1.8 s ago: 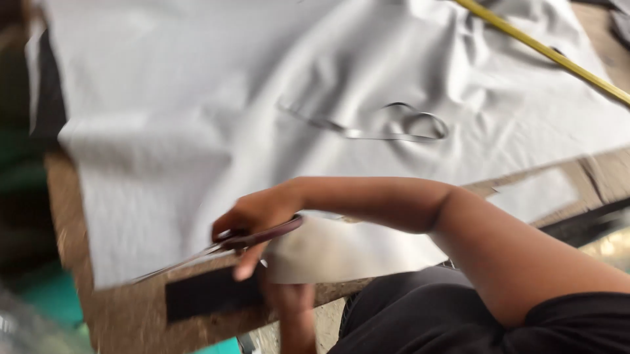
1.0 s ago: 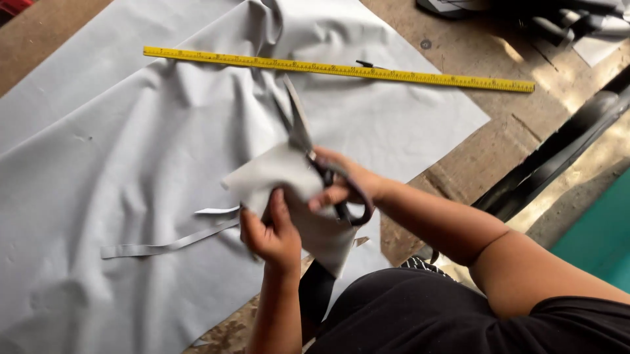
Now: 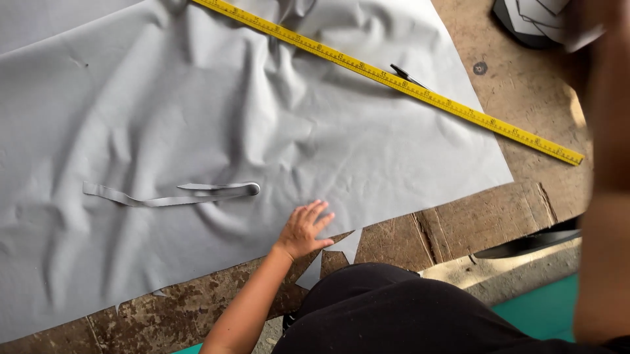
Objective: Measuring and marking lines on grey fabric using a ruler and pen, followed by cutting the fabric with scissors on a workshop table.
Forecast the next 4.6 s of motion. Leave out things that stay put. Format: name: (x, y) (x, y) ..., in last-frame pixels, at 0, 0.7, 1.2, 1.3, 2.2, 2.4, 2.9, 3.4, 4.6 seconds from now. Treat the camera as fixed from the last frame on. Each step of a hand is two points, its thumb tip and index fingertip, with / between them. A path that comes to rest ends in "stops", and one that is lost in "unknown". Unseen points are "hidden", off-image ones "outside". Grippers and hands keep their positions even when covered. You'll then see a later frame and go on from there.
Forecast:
scissors with dark handles: hidden (421, 118) (391, 173) (345, 195) (197, 213) stops
long yellow ruler: (382, 77) (394, 115) (361, 167) (316, 189) (195, 255) (195, 255) (195, 255) (195, 255) (212, 277)
black pen: (408, 77) hidden hidden hidden hidden hidden (162, 254) outside outside
large grey fabric sheet: (217, 138) (240, 160) (234, 181) (229, 191) (80, 310) (92, 304) (38, 342) outside outside
left hand: (332, 238)/(333, 215) (360, 238)/(365, 236) (290, 253)/(292, 249) (222, 266)/(223, 263) outside outside outside outside outside
right hand: (539, 38)/(532, 14) (415, 132)/(422, 110) (381, 186)/(386, 157) (341, 210)/(342, 181) (197, 228)/(202, 222) (193, 248)/(193, 240) (170, 234)/(172, 243) outside (171, 325)/(181, 324)

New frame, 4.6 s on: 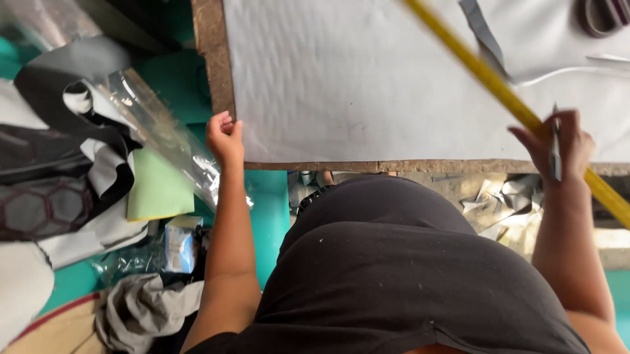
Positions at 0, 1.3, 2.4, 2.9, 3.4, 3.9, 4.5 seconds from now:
long yellow ruler: (517, 106) (450, 127) (441, 134) (434, 136) (454, 139) (469, 141) (473, 143)
black pen: (555, 145) (456, 128) (397, 132) (397, 132) (492, 138) (509, 143) (517, 143)
left hand: (238, 122)/(227, 112) (246, 128)/(235, 118) (245, 139)/(235, 129) stops
right hand: (514, 127)/(551, 124) (433, 108)/(435, 101) (377, 120)/(376, 114) (374, 126)/(368, 126) (471, 119)/(476, 110) (478, 133)/(471, 130) (487, 132)/(480, 131)

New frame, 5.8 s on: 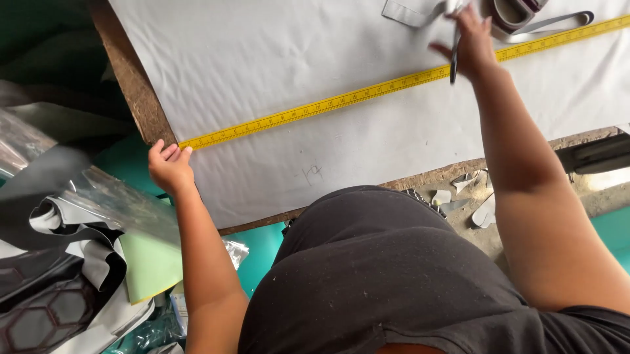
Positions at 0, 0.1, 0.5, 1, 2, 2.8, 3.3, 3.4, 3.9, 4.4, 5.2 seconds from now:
long yellow ruler: (413, 79) (416, 76) (416, 83) (415, 82) (422, 226) (421, 212) (419, 207) (421, 203) (434, 208) (424, 217) (353, 75)
black pen: (455, 49) (484, 26) (463, 73) (434, 85) (442, 258) (465, 158) (419, 24) (426, 21) (432, 61) (488, 256) (449, 58)
thin grey fabric strip: (487, 28) (471, 13) (507, 34) stops
left hand: (188, 149)/(161, 141) (189, 149)/(162, 141) (190, 150)/(167, 145) (189, 150)/(168, 145) (408, 125)/(404, 86) (408, 132)/(398, 90) (406, 134)/(400, 91) (407, 134)/(401, 90) (414, 141)/(408, 85) (363, 142)/(338, 98) (218, 110)/(164, 122)
right hand: (436, 42)/(448, 17) (473, 4)/(490, 6) (428, 73)/(427, 75) (407, 76)/(406, 75) (415, 231)/(429, 240) (446, 133)/(452, 133) (397, 25)/(396, 29) (399, 28)/(398, 30) (416, 51)/(408, 59) (462, 241)/(475, 233) (441, 58)/(447, 41)

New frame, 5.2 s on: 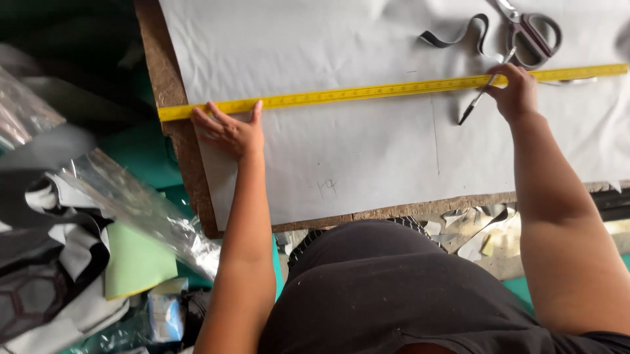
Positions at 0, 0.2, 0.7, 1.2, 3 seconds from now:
scissors with dark handles: (522, 24) (522, 24) (522, 24) (522, 24) (579, 57)
long yellow ruler: (399, 89) (387, 84) (382, 84) (405, 78) hidden
black pen: (485, 88) (481, 90) (430, 116) (276, 83) hidden
left hand: (260, 103)/(207, 104) (265, 100)/(212, 103) (274, 99)/(219, 101) (270, 99)/(221, 100) (435, 197)/(451, 171)
right hand: (478, 88)/(487, 74) (481, 76)/(492, 61) (411, 98)/(418, 94) (268, 83)/(256, 84) (527, 76)/(536, 63)

